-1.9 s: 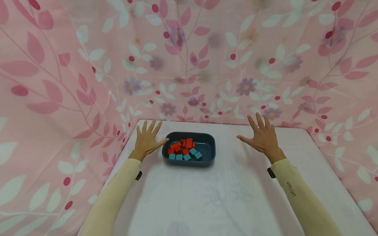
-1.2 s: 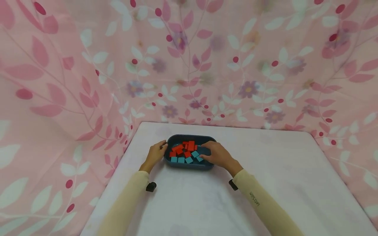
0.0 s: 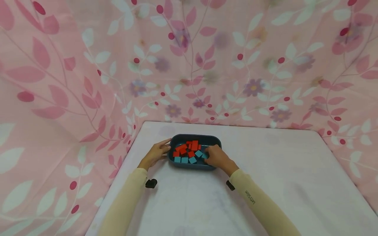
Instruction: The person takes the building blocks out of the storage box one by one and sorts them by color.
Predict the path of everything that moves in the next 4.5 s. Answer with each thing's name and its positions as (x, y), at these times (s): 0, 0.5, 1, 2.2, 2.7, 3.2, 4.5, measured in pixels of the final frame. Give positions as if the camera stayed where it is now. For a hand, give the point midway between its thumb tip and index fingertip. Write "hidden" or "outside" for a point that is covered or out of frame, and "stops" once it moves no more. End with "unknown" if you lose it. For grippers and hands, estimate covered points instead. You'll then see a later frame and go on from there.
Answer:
light blue cube block: (204, 156) (225, 137) (232, 147) (232, 150) stops
light blue cube block: (199, 154) (199, 154) (199, 154) (199, 154) (199, 154) (199, 154) (235, 140)
right hand: (203, 157) (223, 136) (232, 146) (225, 144) (198, 150) (196, 158) (233, 141)

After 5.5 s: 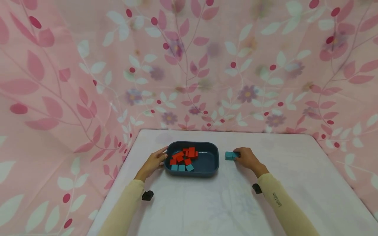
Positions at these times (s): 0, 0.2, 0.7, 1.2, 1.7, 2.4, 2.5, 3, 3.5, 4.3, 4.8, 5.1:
light blue cube block: (190, 168) (190, 168) (190, 168) (190, 168) (189, 168) (189, 168) (190, 167) (202, 155) (231, 148) (243, 156) stops
right hand: (234, 156) (233, 155) (204, 151) (188, 167) (188, 170) (188, 170) (188, 169) (201, 156) (230, 148) (242, 155) stops

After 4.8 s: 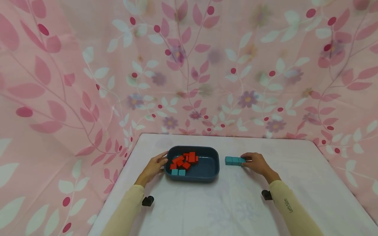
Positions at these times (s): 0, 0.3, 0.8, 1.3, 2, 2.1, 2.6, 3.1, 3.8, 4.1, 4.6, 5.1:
light blue cube block: (182, 172) (182, 172) (182, 172) (182, 172) (181, 173) (181, 173) (182, 173) (188, 163) (223, 151) (235, 152) (248, 157) (248, 161)
right hand: (241, 161) (241, 160) (231, 153) (193, 158) (179, 173) (179, 174) (178, 174) (185, 164) (221, 152) (235, 153) (248, 158) (249, 160)

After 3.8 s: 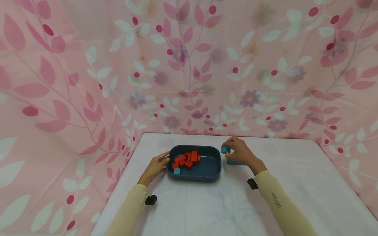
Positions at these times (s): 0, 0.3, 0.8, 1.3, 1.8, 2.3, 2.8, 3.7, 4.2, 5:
light blue cube block: (225, 150) (237, 151) (250, 157) (250, 160) stops
light blue cube block: (177, 171) (177, 171) (177, 171) (177, 171) (177, 171) (177, 171) (177, 171) (177, 171) (181, 168) (221, 148)
right hand: (223, 151) (236, 152) (250, 157) (251, 160) (250, 160) (222, 153) (188, 166) (175, 173) (179, 170) (220, 149)

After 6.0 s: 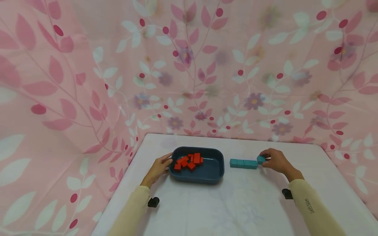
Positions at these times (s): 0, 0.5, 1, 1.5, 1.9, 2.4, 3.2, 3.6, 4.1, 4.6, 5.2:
red rectangular block: (197, 158) (197, 158) (197, 158) (197, 158) (197, 158) (197, 159) (197, 159) (203, 155) (226, 153) (234, 170) (236, 178)
right hand: (261, 161) (259, 166) (256, 164) (228, 149) (202, 155) (195, 161) (194, 162) (200, 156) (224, 154) (233, 170) (234, 178)

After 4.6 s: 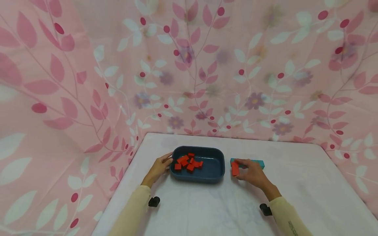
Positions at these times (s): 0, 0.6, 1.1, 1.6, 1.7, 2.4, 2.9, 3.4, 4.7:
red rectangular block: (235, 169) (237, 177) stops
red arch block: (198, 164) (198, 164) (198, 164) (198, 164) (198, 164) (198, 164) (197, 164) (198, 161) (242, 173)
right hand: (234, 169) (235, 177) (234, 178) (231, 172) (226, 165) (198, 162) (196, 166) (198, 162) (242, 169)

